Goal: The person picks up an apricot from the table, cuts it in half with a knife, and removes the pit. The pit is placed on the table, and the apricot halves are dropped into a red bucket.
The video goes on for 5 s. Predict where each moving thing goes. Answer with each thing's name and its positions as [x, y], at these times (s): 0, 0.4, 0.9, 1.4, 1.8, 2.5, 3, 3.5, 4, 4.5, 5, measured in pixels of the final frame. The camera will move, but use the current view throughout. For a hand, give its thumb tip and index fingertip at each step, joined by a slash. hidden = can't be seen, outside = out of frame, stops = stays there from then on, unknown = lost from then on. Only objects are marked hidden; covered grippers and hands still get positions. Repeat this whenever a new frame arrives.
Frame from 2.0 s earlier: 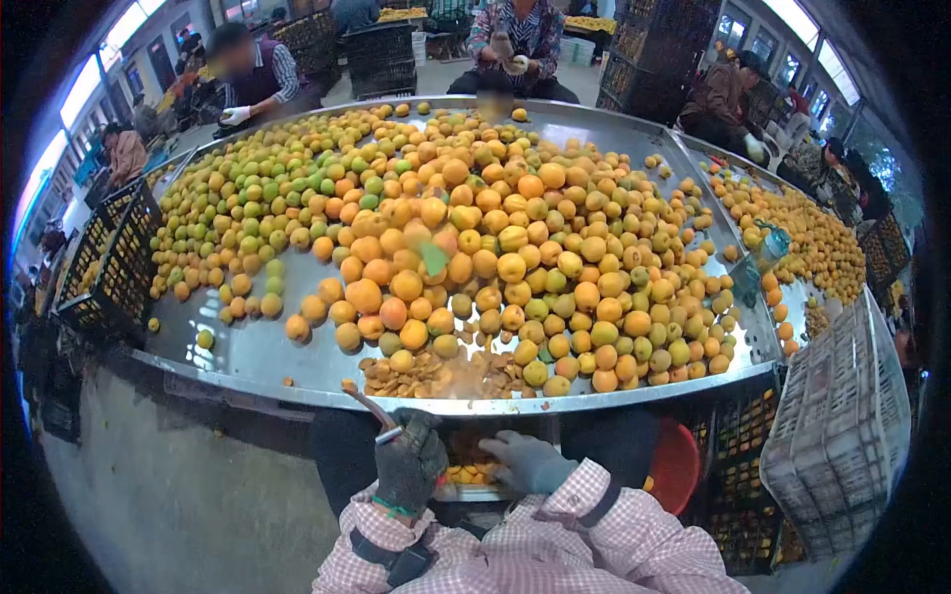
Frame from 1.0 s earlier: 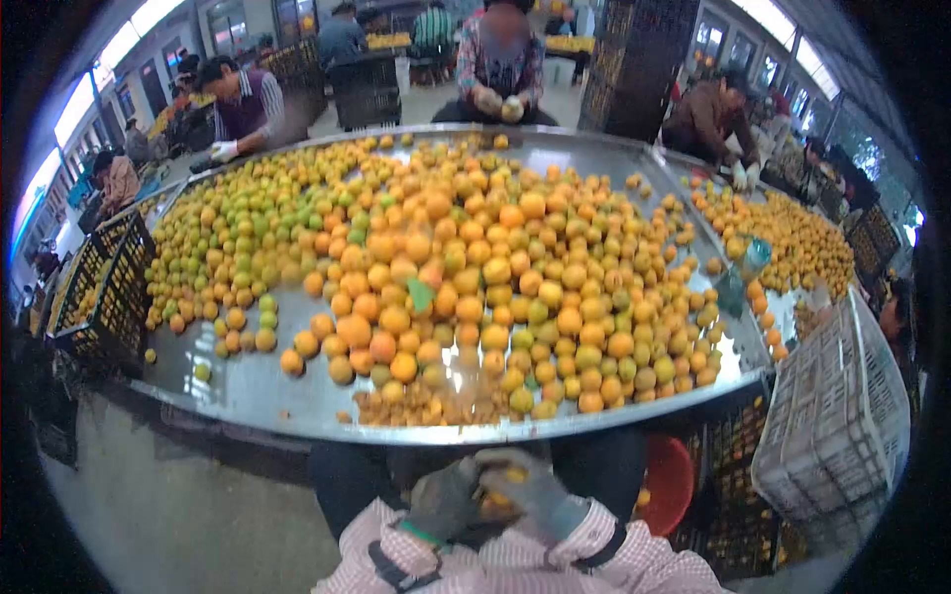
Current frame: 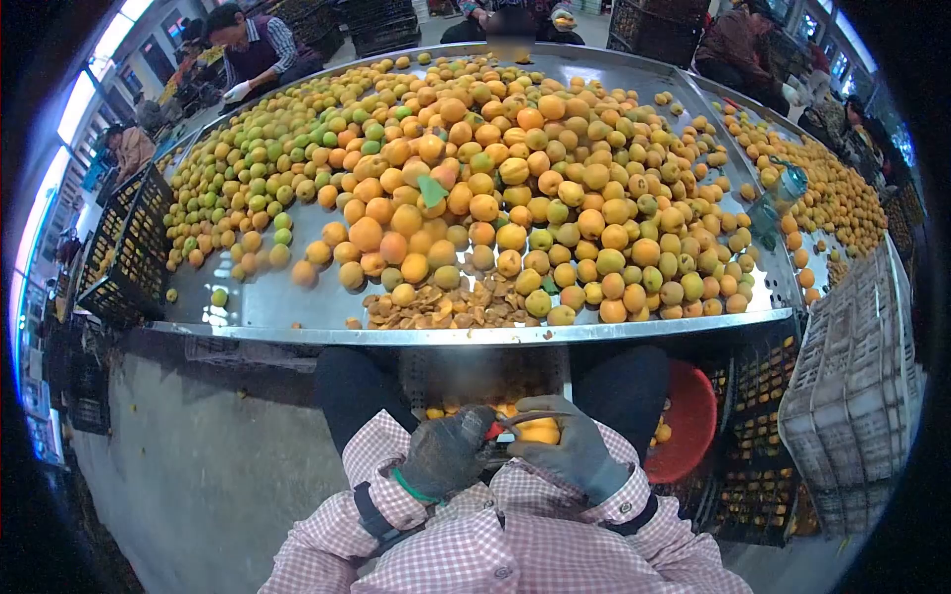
curved knife with red handle: [508, 426] [514, 420] [507, 428] [510, 394] [473, 352] [510, 419] [512, 428] [519, 410] [522, 401] [500, 398] [507, 387]
yellow-orange apricot: [538, 431] [533, 439] [529, 439] [528, 409] [575, 372] [571, 405] [565, 409] [560, 408] [548, 381] [526, 384] [530, 373]
left hand: [503, 447]/[489, 417] [498, 441]/[492, 417] [510, 451]/[501, 421] [515, 433]/[499, 398] [498, 398]/[487, 352] [514, 433]/[506, 395] [510, 453]/[506, 413] [510, 427]/[512, 396] [517, 426]/[517, 400] [508, 416]/[492, 390] [508, 410]/[492, 373]
right hand: [508, 458]/[519, 415] [504, 469]/[518, 416] [500, 462]/[513, 423] [510, 430]/[529, 388] [551, 388]/[579, 344] [550, 442]/[560, 374] [536, 445]/[553, 378] [528, 438]/[545, 380] [528, 396]/[517, 374] [524, 399]/[518, 356] [541, 387]/[523, 335]

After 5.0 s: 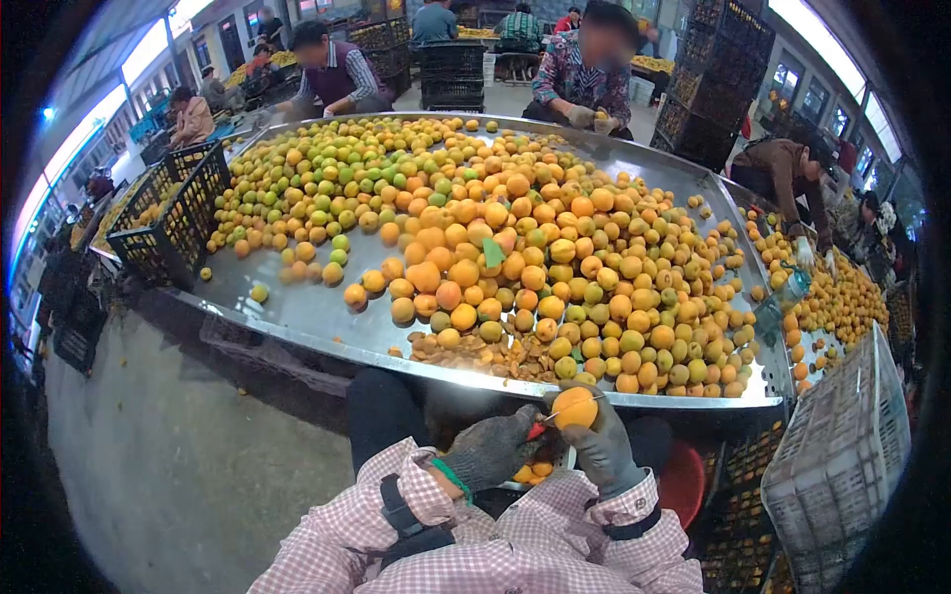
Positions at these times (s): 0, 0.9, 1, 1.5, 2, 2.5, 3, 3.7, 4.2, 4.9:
curved knife with red handle: [542, 425] [524, 420] [528, 421] [513, 402] [538, 467] [539, 482] [528, 488] [518, 428] [555, 466] [542, 437]
yellow-orange apricot: [574, 408] [554, 402] [564, 402] [585, 428] [591, 469] [591, 468] [583, 474] [588, 428] [556, 465] [565, 442]
left hand: [541, 443]/[530, 412] [529, 442]/[512, 421] [535, 442]/[515, 418] [524, 427]/[511, 404] [532, 478]/[541, 450] [537, 492]/[540, 466] [527, 495]/[534, 470] [533, 451]/[537, 415] [548, 483]/[567, 429] [568, 475]/[571, 421]
right hand: [586, 416]/[568, 380] [543, 410]/[553, 390] [553, 412]/[561, 386] [623, 402]/[581, 397] [562, 497]/[583, 439] [559, 489]/[584, 443] [552, 494]/[571, 449] [606, 415]/[587, 400] [535, 459]/[537, 439] [589, 419]/[557, 421]

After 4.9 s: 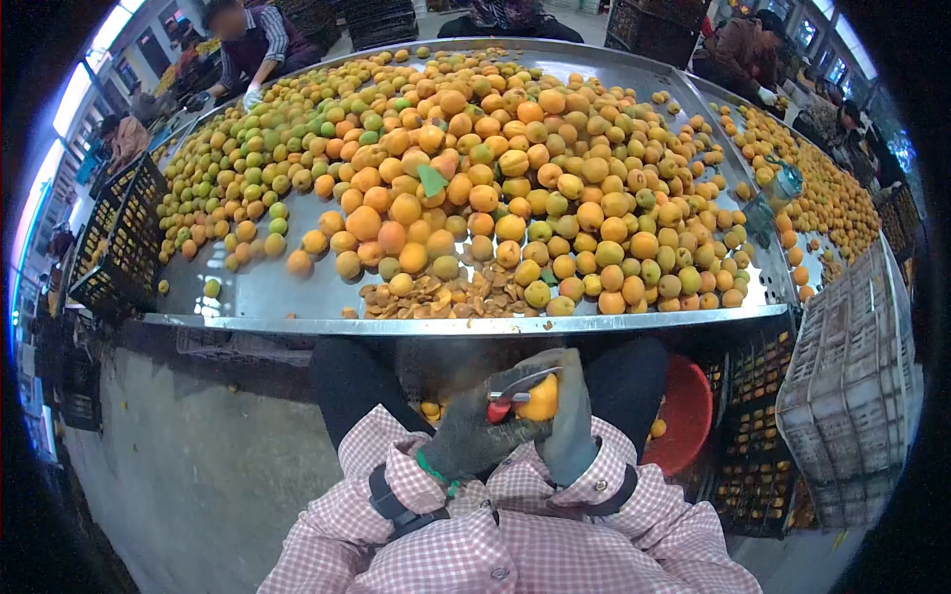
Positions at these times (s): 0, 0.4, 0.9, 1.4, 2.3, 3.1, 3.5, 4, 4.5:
curved knife with red handle: [508, 395] [523, 440] [501, 388] [526, 395] [465, 348] [452, 350] [411, 324] [418, 344] [430, 363]
yellow-orange apricot: [538, 396] [533, 428] [535, 399] [543, 399] [549, 384] [514, 441] [521, 410] [518, 425] [515, 424]
left hand: [547, 439]/[540, 371] [519, 458]/[552, 404] [556, 439]/[543, 360] [547, 444]/[554, 372] [485, 381]/[475, 348] [506, 387]/[515, 355] [450, 311]/[463, 299] [453, 333]/[466, 322] [487, 361]/[485, 348]
right hand: [563, 366]/[527, 369] [538, 379]/[518, 398] [579, 360]/[537, 360] [572, 369]/[534, 366] [561, 361]/[534, 359] [501, 421]/[485, 415] [518, 404]/[510, 380] [501, 432]/[503, 397] [502, 430]/[500, 400]

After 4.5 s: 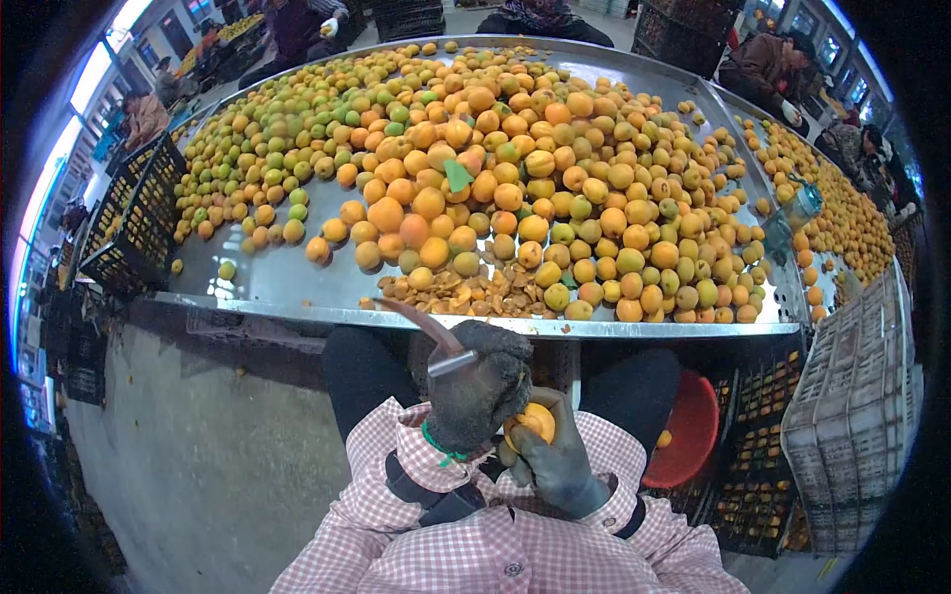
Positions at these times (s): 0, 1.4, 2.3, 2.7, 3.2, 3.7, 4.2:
curved knife with red handle: [452, 361] [471, 321] [496, 346] [483, 311] [437, 316] [373, 323] [363, 337]
yellow-orange apricot: [530, 426] [523, 421] [534, 426] [529, 401] [520, 393] [518, 367] [504, 399]
left hand: [509, 362]/[507, 348] [522, 324]/[529, 318] [557, 344]/[550, 334] [536, 313]/[527, 307] [498, 316]/[497, 293] [436, 330]/[446, 306] [402, 325]/[401, 331]
right hand: [518, 432]/[517, 401] [502, 435]/[513, 394] [496, 444]/[504, 399] [501, 419]/[514, 374] [509, 393]/[505, 366] [524, 343]/[506, 340] [493, 399]/[480, 386]

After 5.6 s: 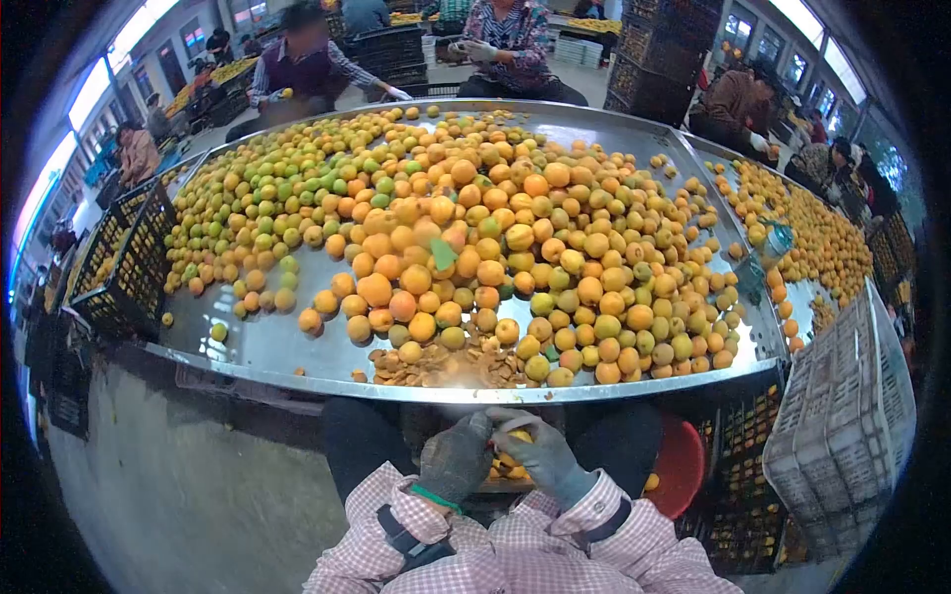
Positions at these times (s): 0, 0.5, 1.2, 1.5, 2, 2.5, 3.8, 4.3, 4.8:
curved knife with red handle: [490, 440] [514, 455] [524, 474] [521, 456] [516, 437] [521, 486] [512, 453] [517, 448] [523, 450]
yellow-orange apricot: [519, 437] [548, 465] [539, 485] [537, 468] [579, 450] [565, 466] [542, 438] [548, 435] [554, 429]
left hand: [504, 449]/[486, 423] [510, 475]/[500, 449] [498, 490]/[499, 475] [519, 482]/[510, 461] [517, 465]/[518, 452] [518, 502]/[501, 479] [515, 470]/[498, 448] [514, 466]/[503, 439] [525, 470]/[510, 442]
right hand: [497, 440]/[495, 427] [525, 492]/[534, 442] [511, 504]/[525, 464] [519, 481]/[530, 450] [574, 466]/[568, 424] [543, 497]/[562, 440] [528, 463]/[537, 412] [524, 459]/[537, 410] [534, 449]/[545, 402]

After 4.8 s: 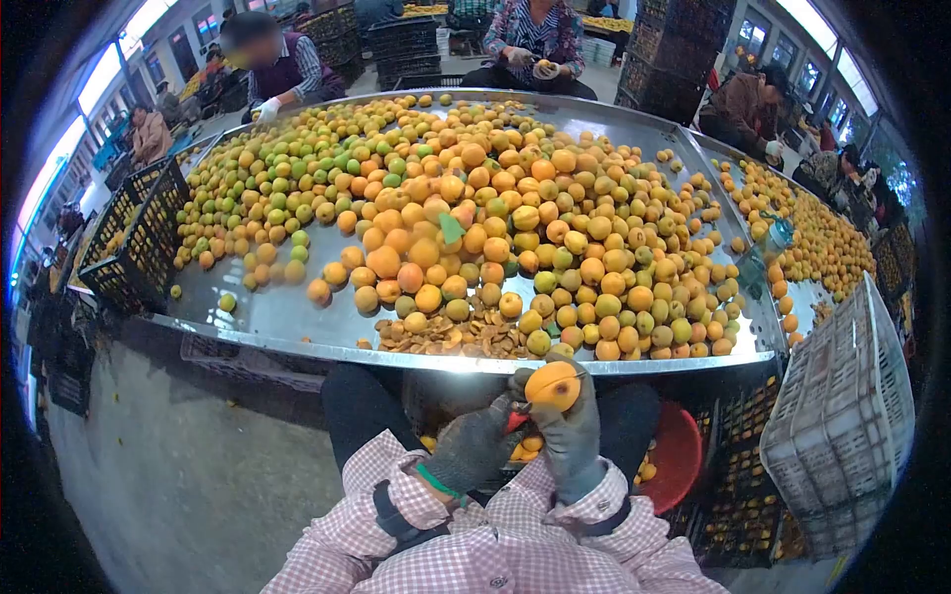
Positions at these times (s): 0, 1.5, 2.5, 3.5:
curved knife with red handle: [522, 414] [512, 456] [507, 432] [526, 453]
yellow-orange apricot: [553, 386] [559, 441] [540, 423] [528, 453]
left hand: [523, 434]/[509, 406] [493, 469]/[502, 437] [500, 451]/[501, 424] [520, 479]/[532, 416]
right hand: [533, 406]/[545, 364] [531, 468]/[551, 416] [516, 446]/[535, 396] [508, 454]/[512, 421]

